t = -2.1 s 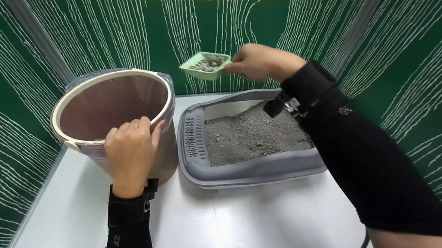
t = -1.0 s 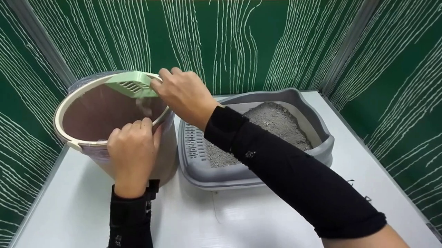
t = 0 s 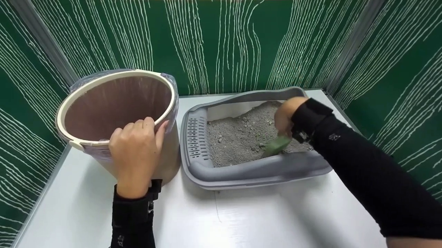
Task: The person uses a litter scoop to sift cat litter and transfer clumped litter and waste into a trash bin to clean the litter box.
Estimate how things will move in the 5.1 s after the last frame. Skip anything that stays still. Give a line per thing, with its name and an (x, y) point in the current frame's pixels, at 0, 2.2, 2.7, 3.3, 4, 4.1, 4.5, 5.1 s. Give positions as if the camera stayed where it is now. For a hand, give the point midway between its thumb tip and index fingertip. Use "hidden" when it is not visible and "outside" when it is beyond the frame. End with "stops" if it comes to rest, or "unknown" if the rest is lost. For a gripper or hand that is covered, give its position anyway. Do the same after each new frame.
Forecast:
light green slotted litter scoop: hidden (242, 116) (249, 110) (250, 115) (246, 112) (246, 111) (249, 112) (254, 113)

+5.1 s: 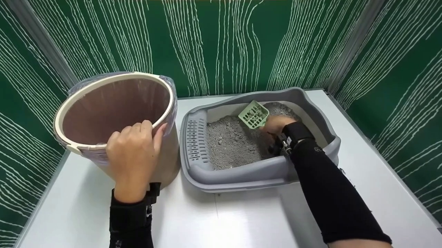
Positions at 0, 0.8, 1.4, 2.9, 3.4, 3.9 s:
light green slotted litter scoop: (254, 115) (244, 114) (226, 74) hidden hidden hidden
right hand: (272, 131) (266, 124) (255, 84) unknown

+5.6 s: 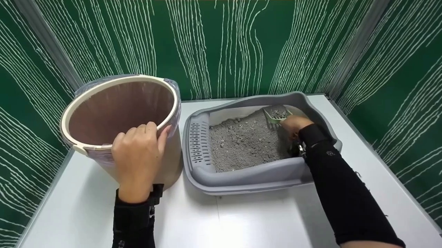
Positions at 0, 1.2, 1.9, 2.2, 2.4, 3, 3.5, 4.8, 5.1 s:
light green slotted litter scoop: (278, 116) (255, 123) (252, 119) (250, 118) (250, 121) (207, 80) (140, 102) (271, 160) (255, 162)
right hand: (294, 129) (279, 128) (274, 127) (273, 127) (275, 128) (237, 95) (182, 100) (287, 149) (278, 150)

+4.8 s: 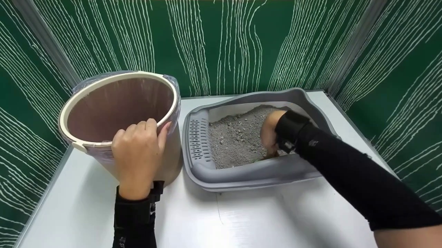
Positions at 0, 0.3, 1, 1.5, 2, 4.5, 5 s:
light green slotted litter scoop: (271, 156) (254, 159) (233, 140) (233, 134) (233, 130) (249, 112) (249, 114)
right hand: (286, 145) (277, 146) (248, 130) (245, 128) (253, 135) (267, 130) (267, 124)

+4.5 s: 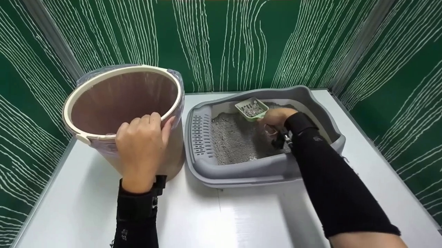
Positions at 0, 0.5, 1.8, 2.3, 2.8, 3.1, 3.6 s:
light green slotted litter scoop: (252, 109) (252, 111) (254, 108) (257, 109) (250, 119) (250, 118) (239, 83)
right hand: (270, 127) (270, 121) (272, 121) (273, 123) (269, 127) (271, 127) (265, 94)

